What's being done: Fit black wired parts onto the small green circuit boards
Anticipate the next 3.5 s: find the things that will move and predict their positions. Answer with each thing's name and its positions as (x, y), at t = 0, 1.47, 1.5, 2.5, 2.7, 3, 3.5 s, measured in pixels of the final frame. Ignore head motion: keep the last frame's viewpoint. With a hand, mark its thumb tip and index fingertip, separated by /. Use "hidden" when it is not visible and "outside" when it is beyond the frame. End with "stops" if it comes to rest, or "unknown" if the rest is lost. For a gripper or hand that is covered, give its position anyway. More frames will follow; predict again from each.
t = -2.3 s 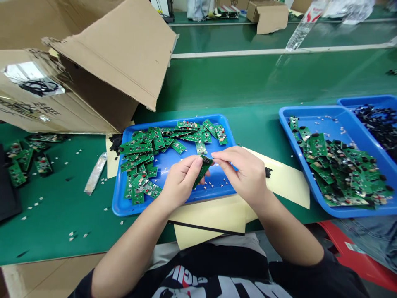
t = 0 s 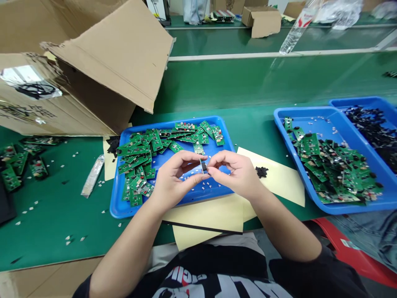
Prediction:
left hand: (208, 177)/(202, 160) (193, 158)/(191, 149) (195, 158)/(194, 149) (214, 169)/(215, 161) (209, 166)/(210, 159) (206, 165)/(209, 159) (144, 233)/(142, 230)
right hand: (209, 171)/(209, 172) (201, 163)/(202, 141) (203, 162)/(204, 141) (334, 158)/(328, 153) (267, 165)/(263, 167) (262, 164)/(258, 167) (272, 168)/(270, 166)

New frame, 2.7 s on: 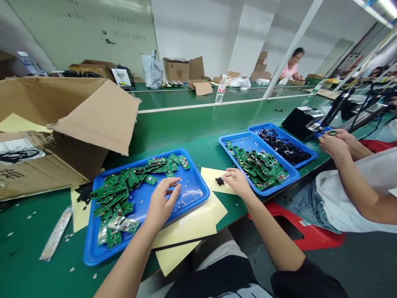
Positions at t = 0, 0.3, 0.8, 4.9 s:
long black adhesive strip: (184, 242) (184, 242) (184, 242) (268, 187)
left hand: (179, 186)/(181, 182) (178, 186)/(180, 182) (130, 269)/(126, 271) (174, 255)/(176, 236)
right hand: (223, 177)/(222, 179) (221, 177)/(221, 181) (227, 178)/(227, 178) (263, 182)/(268, 177)

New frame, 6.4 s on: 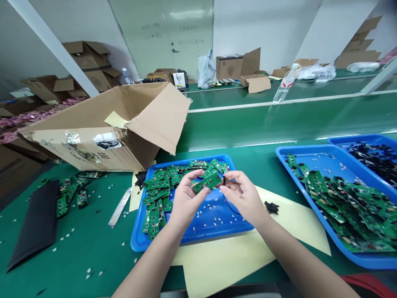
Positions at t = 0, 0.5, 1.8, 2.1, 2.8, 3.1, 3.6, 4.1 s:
small green circuit board: (207, 183) (206, 186) (221, 207) (222, 208) (218, 210) (213, 206) (214, 218) (198, 212)
long black adhesive strip: (228, 200) (232, 199) (235, 199) (237, 199) (232, 200) (234, 197) (225, 205) (233, 225)
left hand: (210, 189)/(203, 175) (210, 186)/(209, 188) (219, 196)/(222, 192) (220, 197)/(225, 192) (218, 196)/(223, 198) (216, 191)/(219, 201) (224, 205)/(223, 216) (209, 217)/(217, 202)
right hand: (222, 187)/(225, 180) (232, 189)/(224, 187) (232, 196)/(228, 199) (228, 197)/(225, 201) (225, 197)/(221, 201) (226, 198)/(220, 197) (226, 202)/(218, 204) (242, 223)/(225, 213)

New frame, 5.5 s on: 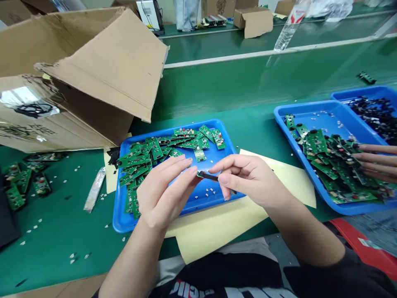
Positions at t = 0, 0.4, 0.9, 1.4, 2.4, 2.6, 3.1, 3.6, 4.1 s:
small green circuit board: (194, 175) (200, 178) (204, 177) (202, 184) (204, 168) (205, 170) (203, 171) (195, 174) (195, 178)
long black adhesive strip: (217, 180) (211, 181) (219, 171) (239, 168) (226, 187) (224, 191) (224, 196) (215, 179) (217, 176)
left hand: (197, 176)/(198, 173) (203, 182)/(204, 175) (200, 184)/(205, 160) (202, 175)/(217, 183) (206, 178)/(209, 160) (205, 177)/(208, 165) (198, 174)/(202, 172) (194, 175)/(199, 176) (196, 178)/(200, 184)
right hand: (213, 181)/(207, 176) (211, 182)/(210, 180) (218, 177)/(214, 177) (229, 166)/(219, 170) (301, 183)/(296, 162) (236, 166)/(223, 156) (218, 189)/(208, 169) (220, 186)/(212, 167) (227, 177)/(218, 163)

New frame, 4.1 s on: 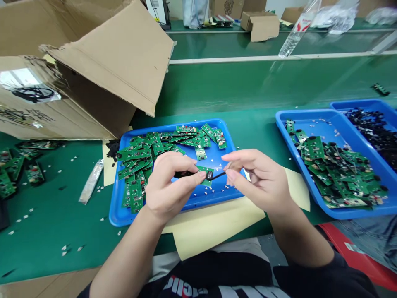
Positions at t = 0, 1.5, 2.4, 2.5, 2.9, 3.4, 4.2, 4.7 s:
small green circuit board: (198, 174) (218, 166) (218, 182) (216, 180) (213, 175) (272, 165) hidden hidden
long black adhesive strip: (221, 174) (236, 176) (246, 174) (243, 176) (230, 149) (297, 190) outside (218, 169)
left hand: (199, 174)/(204, 180) (215, 181)/(218, 153) (212, 172)/(220, 167) (211, 170)/(218, 166) (204, 168)/(207, 161) (192, 156)/(189, 140) (182, 136)/(185, 142) (174, 139)/(176, 140)
right hand: (230, 175)/(223, 161) (222, 174)/(211, 174) (220, 169)/(217, 179) (218, 169)/(216, 178) (228, 154)/(228, 145) (276, 161)/(278, 142) (344, 154)/(325, 131) (207, 155)/(198, 133)

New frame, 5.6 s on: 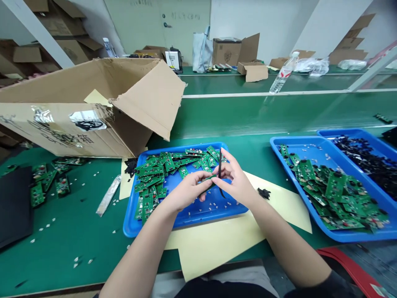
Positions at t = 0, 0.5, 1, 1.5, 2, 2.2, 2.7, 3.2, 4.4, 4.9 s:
small green circuit board: (208, 179) (193, 167) (201, 182) (205, 187) (208, 183) (216, 187) (218, 189) (216, 190) (211, 182) (214, 173)
long black adhesive strip: (220, 171) (231, 180) (220, 184) (219, 193) (236, 168) (231, 179) (229, 179) (228, 178) (235, 174) (228, 176)
left hand: (217, 180)/(217, 181) (200, 164)/(194, 161) (214, 171)/(210, 176) (218, 176)/(213, 180) (215, 174)/(213, 165) (217, 179)/(219, 168) (217, 180)/(221, 170) (215, 177)/(223, 173) (220, 181)/(223, 181) (211, 177)/(221, 167)
right hand: (214, 179)/(220, 150) (227, 165)/(226, 152) (213, 179)/(208, 167) (228, 169)/(225, 162) (231, 170)/(227, 170) (222, 177)/(218, 180) (222, 176)/(218, 182) (222, 176)/(218, 180) (240, 170)/(236, 157) (225, 176)/(219, 169)

